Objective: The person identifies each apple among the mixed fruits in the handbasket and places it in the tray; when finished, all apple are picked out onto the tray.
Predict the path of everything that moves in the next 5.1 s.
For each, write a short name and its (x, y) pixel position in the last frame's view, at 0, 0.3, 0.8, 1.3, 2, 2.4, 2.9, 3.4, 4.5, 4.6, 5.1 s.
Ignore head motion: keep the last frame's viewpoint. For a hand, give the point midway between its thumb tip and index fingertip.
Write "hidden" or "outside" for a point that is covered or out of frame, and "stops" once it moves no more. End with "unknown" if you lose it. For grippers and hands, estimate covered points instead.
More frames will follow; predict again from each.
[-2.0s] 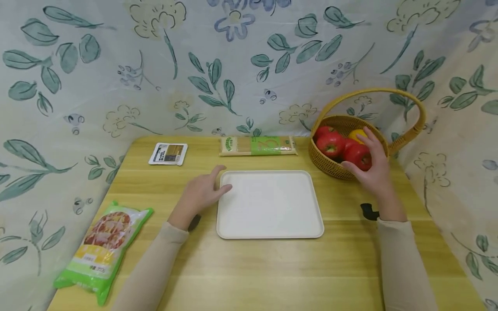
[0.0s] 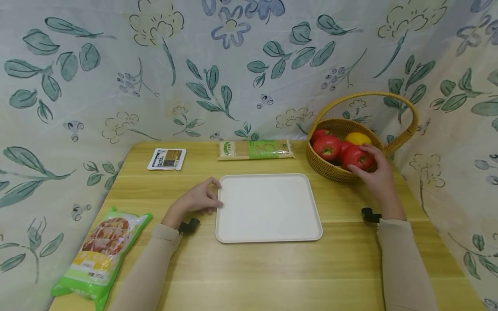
red apple: (357, 159) (359, 155) (340, 151) (272, 167) (240, 184) (236, 187) stops
right hand: (360, 155) (363, 151) (344, 147) (275, 161) (237, 179) (232, 183) (290, 142) (332, 139) (330, 146) (330, 145) (331, 141)

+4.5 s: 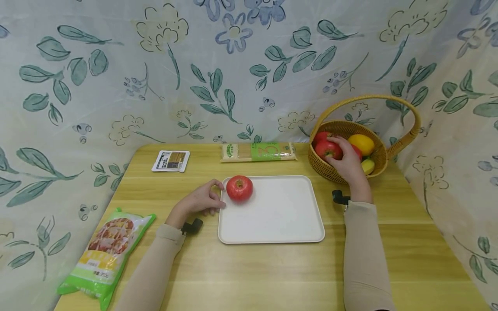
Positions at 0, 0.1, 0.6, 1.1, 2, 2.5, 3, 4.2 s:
red apple: (328, 150) (329, 150) (328, 147) (336, 140) (309, 155) (292, 177) (287, 185) (286, 186)
right hand: (332, 148) (332, 147) (333, 143) (345, 136) (320, 151) (301, 174) (294, 180) (351, 143)

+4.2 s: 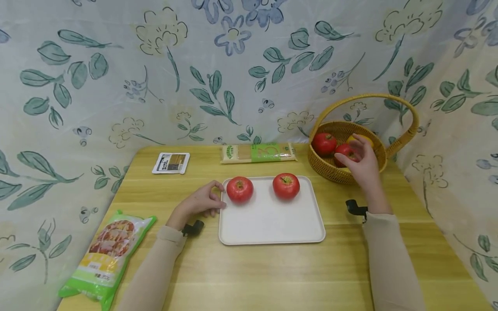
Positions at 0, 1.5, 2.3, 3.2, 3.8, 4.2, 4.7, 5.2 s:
red apple: (345, 155) (346, 154) (346, 154) (337, 147) (299, 161) (262, 193) (244, 220) (242, 224)
right hand: (351, 143) (351, 149) (350, 151) (344, 144) (304, 160) (264, 192) (244, 219) (242, 222)

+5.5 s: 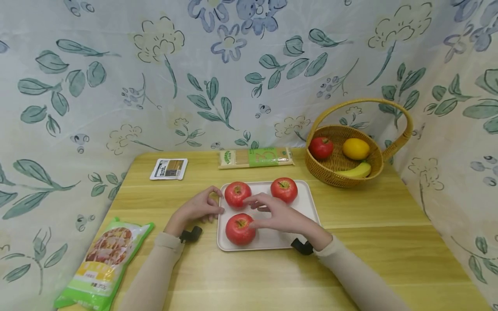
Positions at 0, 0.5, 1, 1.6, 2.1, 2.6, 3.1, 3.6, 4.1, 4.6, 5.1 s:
red apple: (321, 148) (321, 148) (321, 148) (320, 148) (320, 148) (320, 147) (328, 139) (328, 150) (309, 184) (291, 218) (290, 224)
right hand: (251, 213) (323, 149) (341, 123) (330, 136) (327, 141) (326, 140) (333, 132) (336, 145) (315, 181) (295, 216) (293, 221)

